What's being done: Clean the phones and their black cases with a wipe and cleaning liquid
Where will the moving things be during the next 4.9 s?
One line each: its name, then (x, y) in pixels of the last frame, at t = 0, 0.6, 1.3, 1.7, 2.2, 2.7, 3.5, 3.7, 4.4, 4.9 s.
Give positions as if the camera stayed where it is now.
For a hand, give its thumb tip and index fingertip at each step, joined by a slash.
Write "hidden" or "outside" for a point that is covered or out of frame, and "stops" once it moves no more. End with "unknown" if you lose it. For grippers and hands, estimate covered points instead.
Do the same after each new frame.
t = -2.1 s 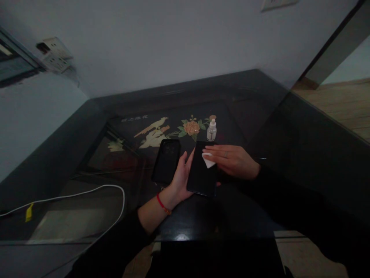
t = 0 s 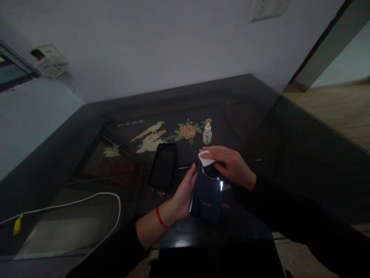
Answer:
blue smartphone: (208, 192) (208, 187) (204, 175) (202, 175) (202, 172) (201, 171) (195, 167) (197, 169) (192, 166) (193, 165)
white wipe: (206, 158) (210, 152) (196, 193) (193, 213) (195, 211) (196, 186) (197, 190) (197, 186) (205, 190) (206, 207)
left hand: (196, 164)/(217, 168) (195, 163)/(214, 164) (185, 161)/(205, 164) (182, 156)/(208, 157) (181, 155)/(208, 154) (184, 157)/(208, 157) (178, 154)/(201, 152) (180, 156)/(203, 154) (176, 151)/(203, 150) (177, 151)/(203, 150)
right hand: (213, 158)/(200, 157) (215, 157)/(202, 154) (202, 186)/(191, 183) (198, 205)/(188, 204) (199, 205)/(189, 202) (201, 189)/(188, 186) (201, 190)/(190, 186) (202, 187)/(190, 183) (210, 191)/(196, 186) (211, 204)/(198, 199)

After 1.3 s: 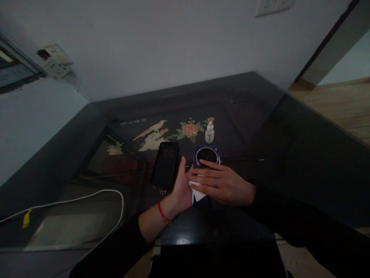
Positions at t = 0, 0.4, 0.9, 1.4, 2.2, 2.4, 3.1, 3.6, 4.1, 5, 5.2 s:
blue smartphone: (206, 174) (204, 173) (204, 171) (203, 169) (197, 166) (199, 168) (194, 164) (195, 164) (206, 177) (203, 173) (207, 176)
white wipe: (198, 191) (195, 211) (197, 209) (198, 184) (199, 188) (199, 184) (207, 188) (208, 205) (219, 148) (218, 151) (220, 152)
left hand: (187, 159)/(207, 163) (184, 155)/(210, 155) (184, 154)/(210, 153) (186, 155)/(210, 156) (180, 152)/(204, 150) (182, 154)/(205, 153) (178, 150)/(205, 148) (179, 150)/(205, 148) (190, 156)/(214, 158) (187, 154)/(211, 154) (192, 156)/(215, 158)
right hand: (204, 185)/(193, 181) (200, 203)/(190, 202) (201, 203)/(191, 200) (203, 187)/(190, 184) (203, 188)/(192, 184) (204, 185)/(192, 181) (212, 189)/(198, 184) (213, 202)/(200, 197) (223, 154)/(211, 147) stops

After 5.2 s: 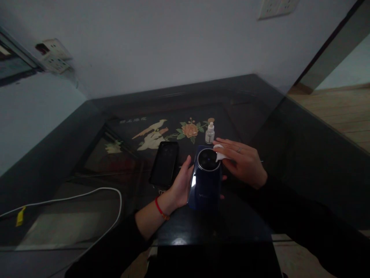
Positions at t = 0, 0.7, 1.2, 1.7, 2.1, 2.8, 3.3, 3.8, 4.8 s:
blue smartphone: (206, 177) (210, 185) (208, 179) (211, 183) (207, 181) (208, 184) (209, 184) (207, 182) (204, 175)
white wipe: (220, 153) (215, 152) (222, 148) (209, 153) (204, 173) (208, 161) (202, 175) (202, 173) (208, 163)
left hand: (191, 157)/(215, 159) (196, 160)/(220, 166) (193, 157)/(217, 160) (196, 158)/(219, 160) (189, 156)/(212, 159) (192, 159)/(216, 162) (192, 158)/(214, 161) (190, 158)/(212, 161) (185, 156)/(208, 155)
right hand: (223, 156)/(211, 150) (219, 158)/(209, 152) (221, 153)/(213, 149) (212, 159)/(203, 154) (207, 177)/(198, 172) (213, 166)/(202, 160) (209, 174)/(197, 169) (208, 174)/(196, 168) (213, 168)/(202, 161)

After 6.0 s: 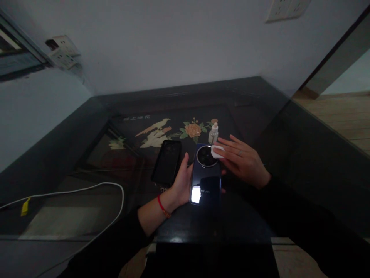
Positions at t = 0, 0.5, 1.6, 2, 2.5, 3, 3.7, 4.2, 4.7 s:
blue smartphone: (206, 175) (207, 178) (208, 192) (210, 190) (211, 178) (210, 175) (198, 165) stops
white wipe: (217, 151) (209, 171) (207, 158) (206, 165) (202, 192) (197, 211) (196, 207) (201, 205) (210, 200)
left hand: (190, 155)/(214, 156) (190, 155)/(212, 157) (196, 161)/(224, 167) (195, 160)/(226, 167) (193, 158)/(223, 167) (192, 158)/(219, 162) (182, 154)/(211, 159) (181, 150)/(209, 151) (186, 154)/(209, 158)
right hand: (221, 159)/(211, 152) (214, 175)/(202, 168) (211, 161)/(203, 160) (211, 167)/(203, 166) (208, 191)/(196, 186) (198, 218)/(193, 216) (199, 212)/(194, 210) (205, 213)/(202, 211) (215, 200)/(201, 192)

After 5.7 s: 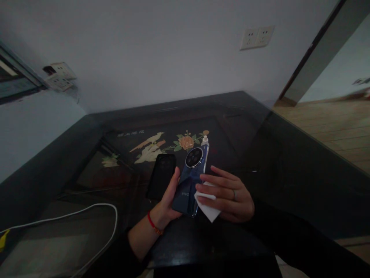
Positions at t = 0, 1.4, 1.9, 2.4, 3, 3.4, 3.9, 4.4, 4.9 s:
blue smartphone: (191, 179) (207, 198) (198, 183) (183, 170) (190, 164) (193, 172) (195, 169) (196, 167) (194, 170)
black phone case: (161, 177) (161, 177) (161, 177) (161, 177) (161, 177) (163, 176) (169, 171) (180, 173) (184, 173)
white wipe: (208, 205) (217, 154) (230, 148) (221, 160) (226, 163) stops
left hand: (182, 167)/(202, 171) (197, 180)/(225, 200) (184, 168)/(211, 175) (177, 160)/(194, 169) (179, 160)/(177, 148) (158, 168)/(155, 165) (164, 161)/(167, 158) (182, 166)/(180, 155) (185, 167)/(179, 153)
right hand: (216, 201)/(199, 191) (216, 156)/(207, 157) (228, 147)/(220, 148) (223, 166)/(219, 166) (192, 160)/(196, 170) (194, 165)/(197, 174) (196, 162)/(198, 171) (197, 162)/(198, 170) (196, 166)/(198, 172)

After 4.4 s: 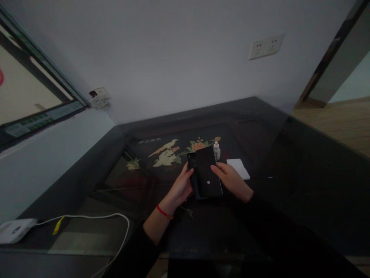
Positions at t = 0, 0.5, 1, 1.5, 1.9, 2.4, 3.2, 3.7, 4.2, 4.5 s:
blue smartphone: (208, 171) (206, 173) (204, 175) (205, 177) (202, 175) (193, 169) (195, 169) (208, 186) stops
black phone case: (194, 176) (197, 176) (203, 177) (205, 179) (202, 176) (193, 171) (195, 170) (208, 187) stops
left hand: (195, 170)/(193, 160) (198, 170)/(193, 158) (201, 172)/(193, 157) (206, 175)/(194, 158) (201, 172)/(191, 157) (193, 166)/(181, 153) (194, 167)/(182, 154) (207, 179)/(200, 159) (210, 183)/(202, 161) (212, 184)/(204, 162)
right hand: (209, 166)/(211, 174) (208, 170)/(210, 176) (208, 173)/(211, 179) (210, 175)/(220, 183) (208, 176)/(214, 183) (204, 184)/(208, 187) (205, 184)/(214, 187) (218, 160)/(213, 162) (218, 163)/(215, 165) (217, 163)/(218, 167)

